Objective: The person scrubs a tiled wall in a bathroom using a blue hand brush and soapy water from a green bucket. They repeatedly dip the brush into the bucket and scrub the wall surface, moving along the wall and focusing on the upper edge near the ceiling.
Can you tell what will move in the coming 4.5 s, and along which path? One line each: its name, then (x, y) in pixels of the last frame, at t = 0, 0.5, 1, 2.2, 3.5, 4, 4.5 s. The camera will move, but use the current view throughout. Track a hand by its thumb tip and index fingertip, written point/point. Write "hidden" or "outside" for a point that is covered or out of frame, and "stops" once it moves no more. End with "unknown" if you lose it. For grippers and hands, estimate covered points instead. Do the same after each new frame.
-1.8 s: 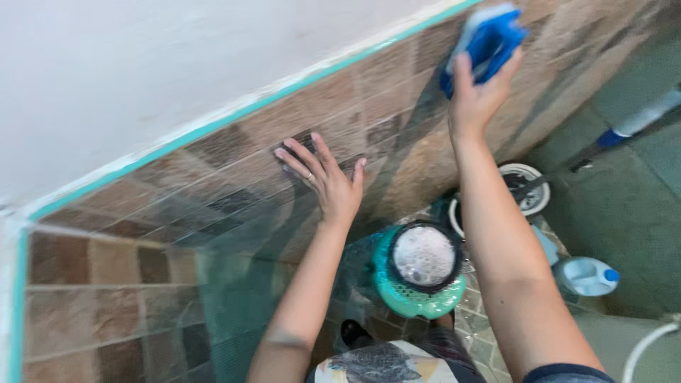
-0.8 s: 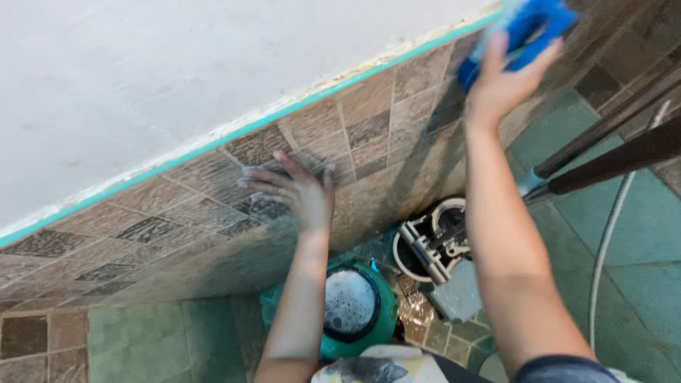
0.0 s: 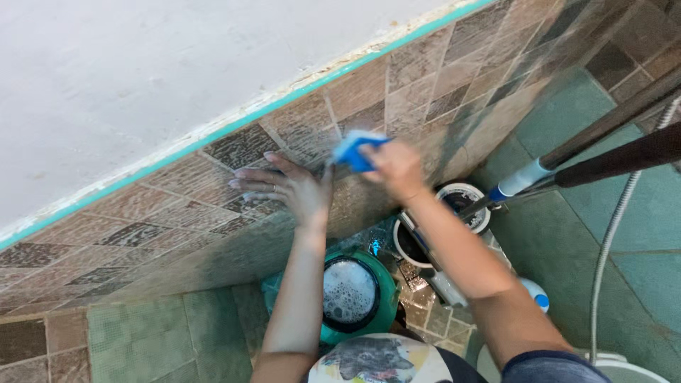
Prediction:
blue scrub brush: (360, 151) (360, 168) (378, 167) (384, 177) (362, 206) (377, 206) (393, 198)
left hand: (336, 160)/(265, 160) (340, 173)/(291, 164) (341, 177)/(297, 169) (309, 242)/(311, 217) (318, 246)/(331, 223) (337, 232)/(350, 212) (339, 230)/(352, 208)
right hand: (371, 154)/(385, 143) (370, 172)/(387, 153) (367, 174)/(400, 163) (381, 178)/(404, 180) (373, 194)/(384, 196) (389, 190)/(393, 192) (400, 189)/(407, 187)

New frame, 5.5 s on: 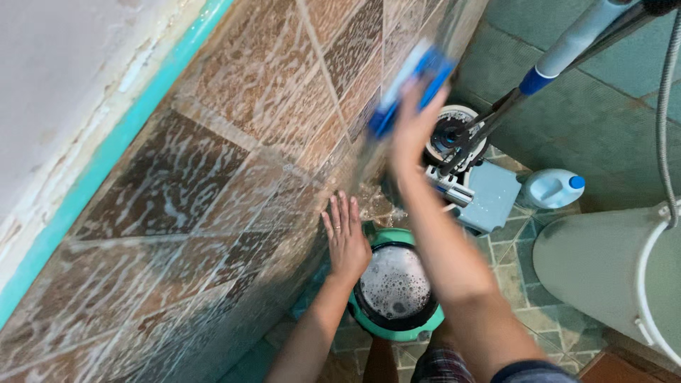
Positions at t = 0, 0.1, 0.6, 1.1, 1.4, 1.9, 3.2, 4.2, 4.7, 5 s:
blue scrub brush: (412, 88) (358, 165) (355, 169) (358, 160) (407, 94) (379, 124) (383, 291) (376, 294) stops
black basin of suds: (395, 285) (395, 285) (395, 285) (395, 285) (395, 285) (395, 285) (395, 285) (380, 285) (356, 343) (347, 373)
green perforated plastic stool: (395, 287) (395, 287) (395, 287) (395, 287) (395, 287) (395, 287) (389, 289) (381, 297) (368, 346) (364, 372)
left hand: (358, 232)/(350, 198) (362, 230)/(346, 200) (355, 244)/(344, 208) (352, 247)/(338, 212) (349, 253)/(341, 217) (348, 258)/(336, 223) (352, 301)/(336, 304) (368, 334)/(361, 339) outside outside
right hand: (402, 95)/(425, 81) (363, 154)/(397, 131) (354, 161)/(392, 142) (359, 154)/(392, 133) (400, 92)/(429, 80) (369, 129)/(400, 113) (393, 288)/(384, 277) (394, 277)/(392, 283) (369, 331)/(373, 336) (355, 349)/(361, 353)

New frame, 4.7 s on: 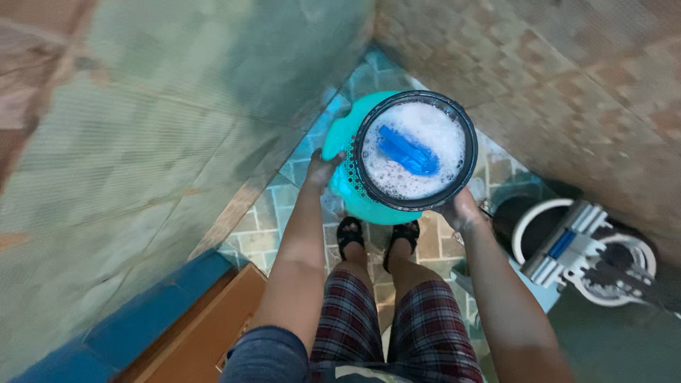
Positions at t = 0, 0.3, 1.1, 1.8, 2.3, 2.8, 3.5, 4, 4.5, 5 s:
blue scrub brush: (408, 151) (408, 151) (352, 150) hidden hidden hidden hidden hidden hidden hidden
black basin of suds: (415, 150) (376, 136) (366, 143) stops
green perforated plastic stool: (385, 160) (354, 154) (362, 158) stops
left hand: (344, 153)/(319, 149) (314, 159)/(297, 160) (294, 198)/(256, 170) unknown
right hand: (446, 170)/(427, 173) (419, 151)/(401, 156) (341, 143)/(352, 125) unknown

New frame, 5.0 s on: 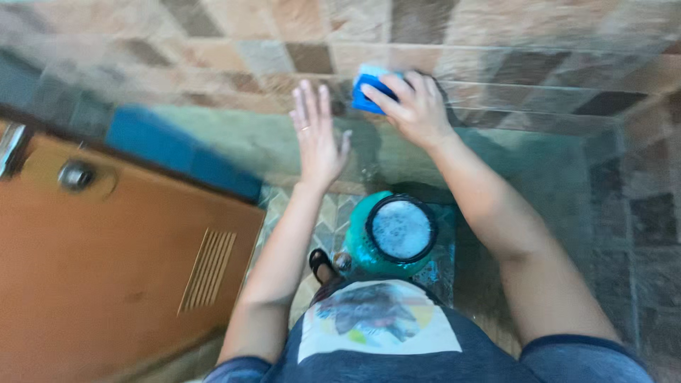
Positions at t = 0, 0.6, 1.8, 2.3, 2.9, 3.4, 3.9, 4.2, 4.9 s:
blue scrub brush: (376, 91) (486, 22) (587, 108) (637, 88) (655, 25) (576, 47) (515, 80) (518, 76) (324, 46)
left hand: (344, 135)/(317, 86) (397, 88)/(365, 23) (419, 95)/(374, 32) (458, 96)/(403, 41) (458, 91)/(402, 42) (457, 94)/(402, 45) (454, 94)/(403, 45) (445, 97)/(406, 44) (327, 42)/(307, 46)
right hand: (387, 97)/(369, 80) (475, 47)/(514, 39) (579, 89)/(640, 101) (599, 86)/(657, 84) (602, 49)/(675, 31) (534, 70)/(598, 52) (489, 97)/(531, 80) (490, 91)/(533, 71) (360, 114)/(353, 85)

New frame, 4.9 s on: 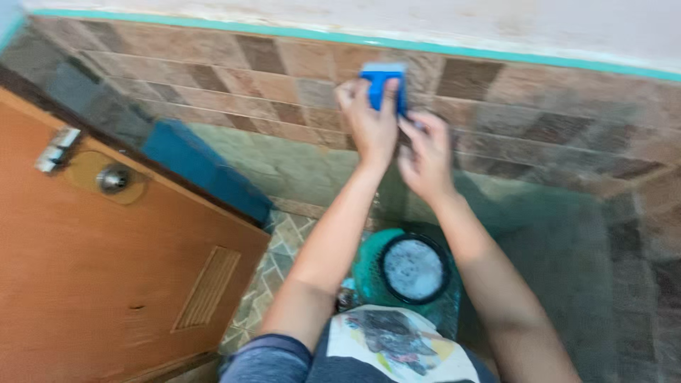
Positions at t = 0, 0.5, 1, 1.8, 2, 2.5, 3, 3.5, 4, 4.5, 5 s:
blue scrub brush: (383, 88) (293, 74) (255, 56) (267, 58) (190, 48) (170, 42) (162, 43) (136, 42) (145, 41) (215, 50) (254, 58)
left hand: (387, 85)/(367, 87) (292, 83)/(285, 80) (255, 64)/(250, 62) (252, 67)/(250, 61) (202, 43)/(196, 41) (180, 33)/(167, 31) (169, 32)/(162, 33) (135, 32)/(138, 38) (145, 29)/(154, 34) (229, 54)/(228, 59) (255, 58)/(250, 52)
right hand: (407, 151)/(406, 125) (382, 160)/(387, 140) (345, 161)/(344, 148) (295, 47)/(272, 29) (297, 50)/(277, 36) (296, 53)/(277, 34) (298, 53)/(282, 40) (297, 47)/(286, 44) (293, 44)/(282, 46) (396, 58)/(381, 49) (389, 148)/(385, 141)

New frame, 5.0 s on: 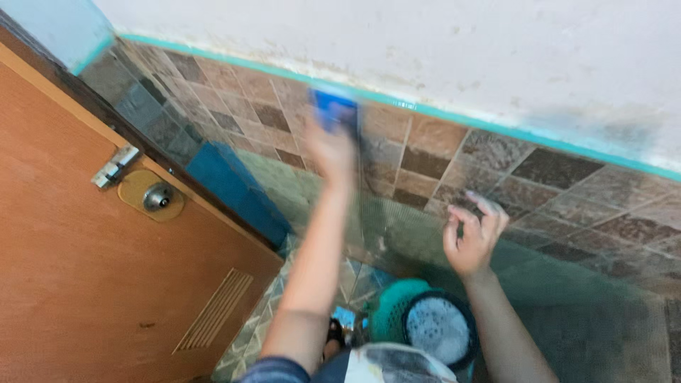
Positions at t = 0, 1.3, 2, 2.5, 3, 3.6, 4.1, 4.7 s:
blue scrub brush: (335, 110) (255, 88) (287, 90) (282, 92) (320, 120) (389, 182) (335, 157) (345, 168)
left hand: (337, 110)/(332, 104) (268, 76)/(257, 74) (274, 88)/(273, 87) (278, 98)/(273, 95) (307, 123)/(304, 123) (376, 179)/(374, 173) (332, 156)/(330, 156) (336, 170)/(336, 171)
right hand: (455, 214)/(454, 208) (398, 197)/(397, 192) (341, 158)/(336, 153) (374, 109)/(360, 93) (376, 97)/(360, 86) (380, 108)/(363, 87) (391, 114)/(375, 94) (395, 112)/(373, 93)

